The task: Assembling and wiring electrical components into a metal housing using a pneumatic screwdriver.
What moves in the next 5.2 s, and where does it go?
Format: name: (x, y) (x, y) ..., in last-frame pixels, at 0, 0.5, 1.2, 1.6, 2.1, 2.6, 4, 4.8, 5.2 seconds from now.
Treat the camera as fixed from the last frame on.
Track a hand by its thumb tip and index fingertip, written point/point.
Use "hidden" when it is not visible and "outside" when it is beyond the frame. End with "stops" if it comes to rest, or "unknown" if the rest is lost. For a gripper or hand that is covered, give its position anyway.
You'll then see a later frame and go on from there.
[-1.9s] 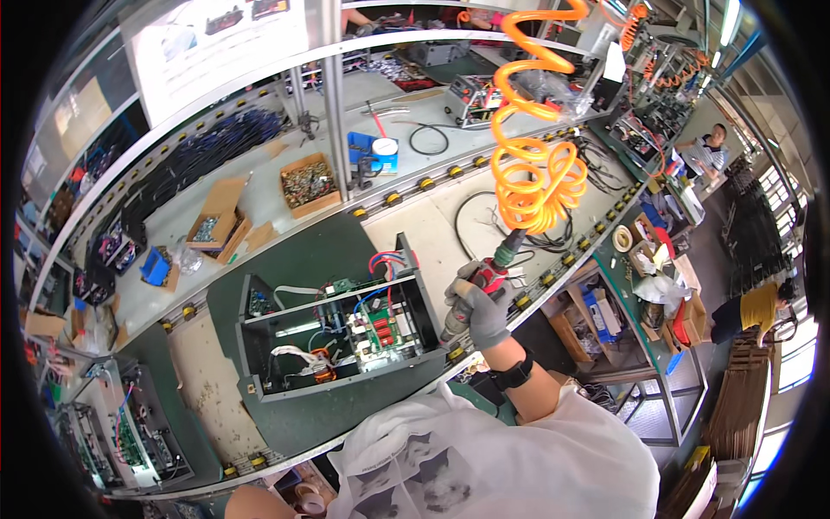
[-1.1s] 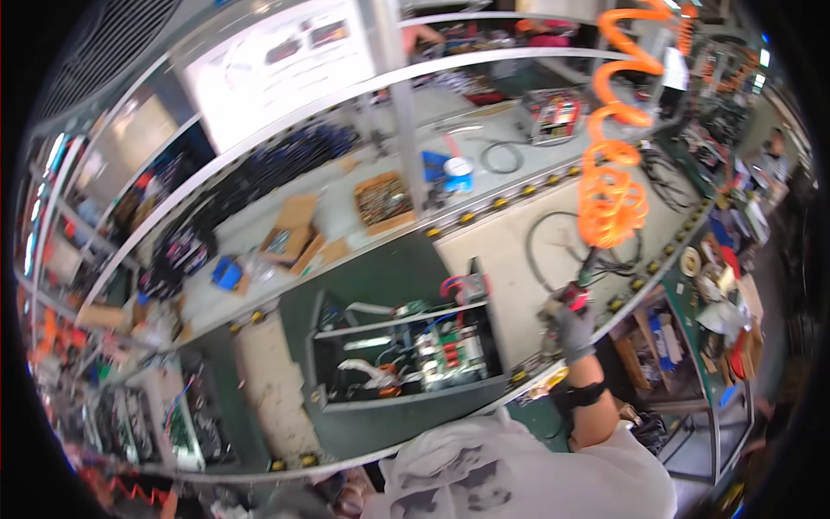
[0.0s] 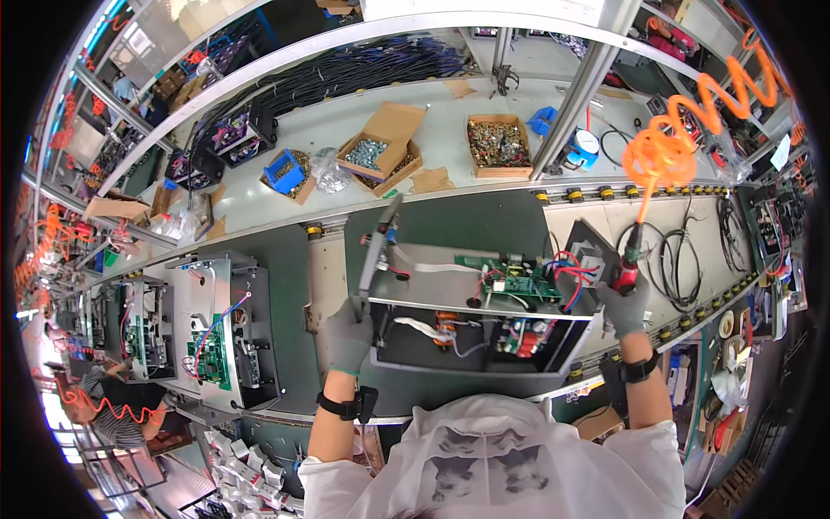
red pneumatic screwdriver: (625, 276) (599, 350) (600, 219) (574, 173) (576, 162) (575, 162) (581, 178) (588, 214) (608, 287)
gray metal housing with circuit boards: (482, 309) (467, 300) (472, 293) (455, 255) (465, 240) (463, 241) (464, 260) (465, 268) (482, 286)
dark green pallet board: (460, 292) (460, 292) (460, 292) (460, 292) (460, 292) (460, 292) (460, 292) (460, 292) (463, 315)
left hand: (367, 315)/(362, 310) (362, 345)/(346, 318) (357, 310)/(340, 292) (431, 387)/(409, 368) (428, 418)/(422, 409) (439, 415)/(434, 408) (459, 374)/(456, 353) (398, 407)/(384, 393) (381, 397)/(351, 384)
right hand: (598, 285)/(610, 275) (572, 345)/(585, 342) (581, 234)/(594, 220) (563, 183)/(571, 168) (567, 177)/(581, 145) (564, 170)/(571, 159) (563, 194)/(583, 184) (570, 225)/(581, 210) (591, 280)/(603, 272)

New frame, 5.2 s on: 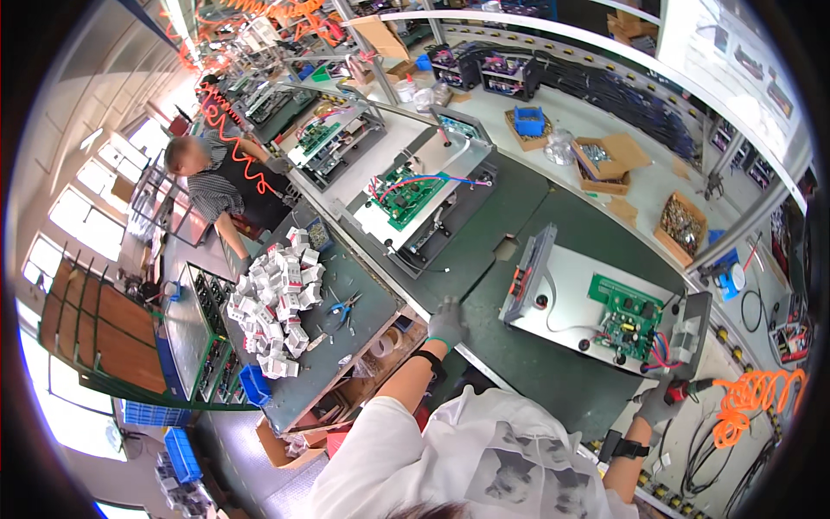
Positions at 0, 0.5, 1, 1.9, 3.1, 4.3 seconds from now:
red pneumatic screwdriver: (674, 392) (691, 413) (658, 406) (556, 375) (571, 429) (570, 426)
gray metal housing with circuit boards: (603, 311) (627, 340) (702, 407) hidden (734, 469) (734, 469)
gray metal housing with circuit boards: (421, 195) (421, 195) (421, 195) (430, 200) (590, 320) (589, 314)
dark green pallet board: (571, 324) (592, 323) (661, 374) (719, 457) stops
dark green pallet board: (454, 218) (454, 218) (454, 218) (436, 215) (538, 286) (572, 299)
white circuit breaker: (376, 186) (376, 186) (376, 186) (376, 186) (376, 186) (553, 387)
left hand: (464, 326)/(454, 298) (493, 347)/(492, 316) (537, 380)/(548, 362) (352, 213)/(374, 217) (503, 343)/(533, 302) (525, 400)/(569, 387)
right hand: (670, 375)/(680, 377) (692, 396)/(696, 403) (694, 427)/(694, 434) (551, 356)/(562, 359) (545, 414)/(570, 414) (548, 420)/(568, 413)

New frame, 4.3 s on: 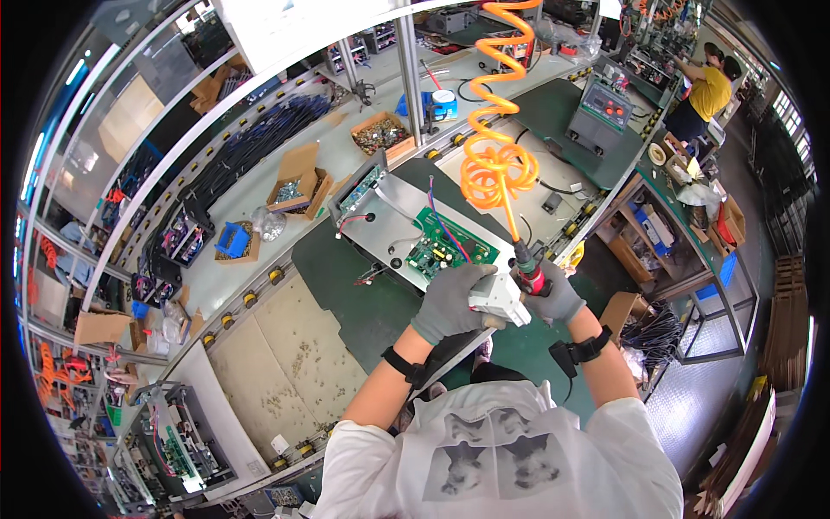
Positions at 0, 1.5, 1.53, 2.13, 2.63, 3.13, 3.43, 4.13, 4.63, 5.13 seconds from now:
red pneumatic screwdriver: (530, 276) (529, 271) (528, 270) (533, 267) (520, 279) (493, 293) (516, 264) (555, 292) (498, 328) (466, 386)
gray metal housing with circuit boards: (425, 247) (423, 241) (421, 240) (421, 243) (424, 236) (422, 226) (432, 213) (442, 216) (452, 211) (452, 211)
white circuit breaker: (488, 292) (486, 279) (486, 279) (497, 284) (484, 292) (460, 294) (482, 269) (498, 272) (506, 262) (506, 262)
left hand: (497, 320)/(493, 275) (475, 300)/(486, 264) (473, 300)/(484, 265) (487, 313)/(480, 268) (456, 316)/(462, 272) (431, 309)/(445, 271) (457, 289)/(464, 248) (469, 294)/(475, 258) (489, 365)/(494, 324) (448, 392)/(455, 370)
right hand: (520, 298)/(517, 278) (507, 284)/(521, 261) (508, 284)/(521, 261) (513, 286)/(523, 264) (497, 296)/(507, 277) (470, 304)/(486, 277) (493, 279)/(506, 256) (535, 294)/(543, 279) (494, 349)/(488, 329) (459, 400)/(456, 375)

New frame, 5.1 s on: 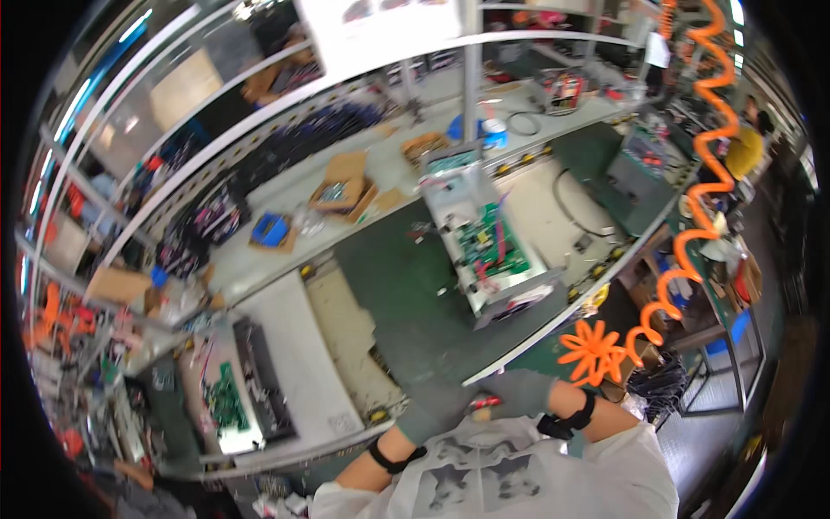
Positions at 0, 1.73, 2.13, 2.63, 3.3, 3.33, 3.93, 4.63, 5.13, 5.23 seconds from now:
red pneumatic screwdriver: (484, 402) (493, 382) (492, 382) (514, 389) (541, 390) (542, 392) (550, 386) (536, 384) stops
left hand: (464, 407)/(475, 387) (354, 353)/(348, 351) (351, 350)/(348, 351) (325, 341)/(332, 340) (457, 348)/(462, 341) (465, 348)/(470, 342) (506, 328)/(512, 337) stops
right hand: (476, 414)/(475, 391) (499, 397)/(507, 386) (498, 397)/(506, 387) (515, 409)/(525, 396) (540, 413)/(540, 404) (542, 415)/(541, 406) (548, 410)/(550, 400) (535, 409)/(534, 395) stops

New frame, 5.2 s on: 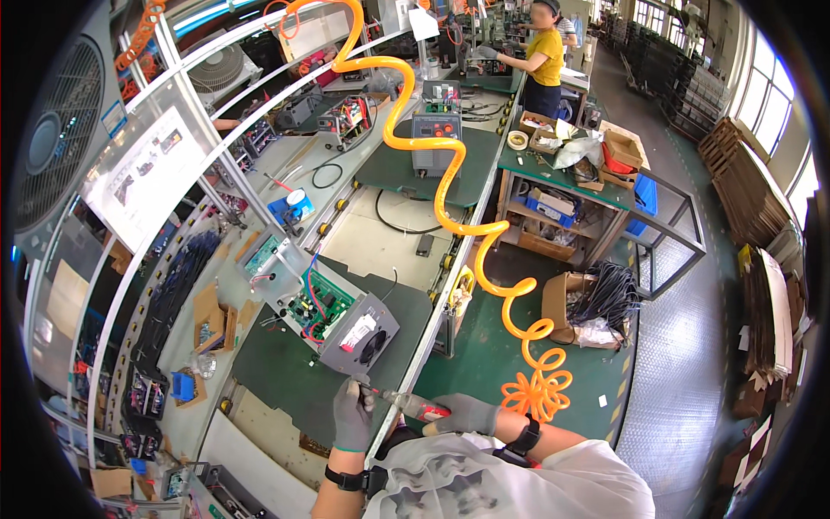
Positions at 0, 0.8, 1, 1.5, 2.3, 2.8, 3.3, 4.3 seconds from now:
left hand: (356, 382)/(365, 379) (356, 377)/(367, 378) (359, 377)/(369, 379) (374, 374)/(383, 380) (356, 375)/(368, 372) (358, 378)/(370, 383) (361, 383)/(374, 383) (360, 382)/(371, 394)

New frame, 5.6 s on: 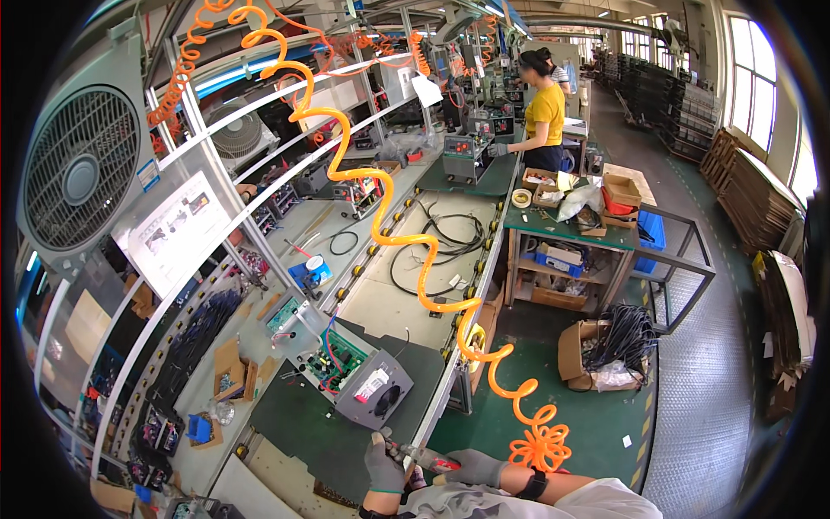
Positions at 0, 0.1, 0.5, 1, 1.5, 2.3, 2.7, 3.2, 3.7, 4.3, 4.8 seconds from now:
red pneumatic screwdriver: (436, 462) (436, 462) (437, 460) (444, 454) (458, 447) (429, 444) (411, 433) (397, 429) (389, 426) (385, 422) (404, 431)
gray metal housing with circuit boards: (336, 365) (336, 365) (336, 365) (336, 365) (336, 365) (348, 371) (354, 372) (349, 374) (354, 374) stops
white circuit breaker: (372, 384) (372, 384) (372, 384) (372, 384) (372, 384) (360, 388) stops
left hand: (374, 432)/(385, 442) (374, 433)/(385, 442) (375, 433)/(386, 437) (380, 427)/(391, 429) (394, 435)/(404, 434) (339, 408)/(332, 385) (335, 400)/(334, 382) (325, 397)/(322, 384) (334, 400)/(329, 387) (335, 403)/(330, 388) (333, 402)/(330, 378)
right hand: (435, 482)/(445, 470) (435, 482)/(446, 470) (437, 481)/(447, 470) (443, 471)/(453, 471) (460, 466)/(466, 460) (431, 463)/(440, 457) (409, 447)/(417, 447) (398, 450)/(408, 447) (385, 441)/(391, 441) (379, 433)/(387, 439) (403, 445)/(404, 437)

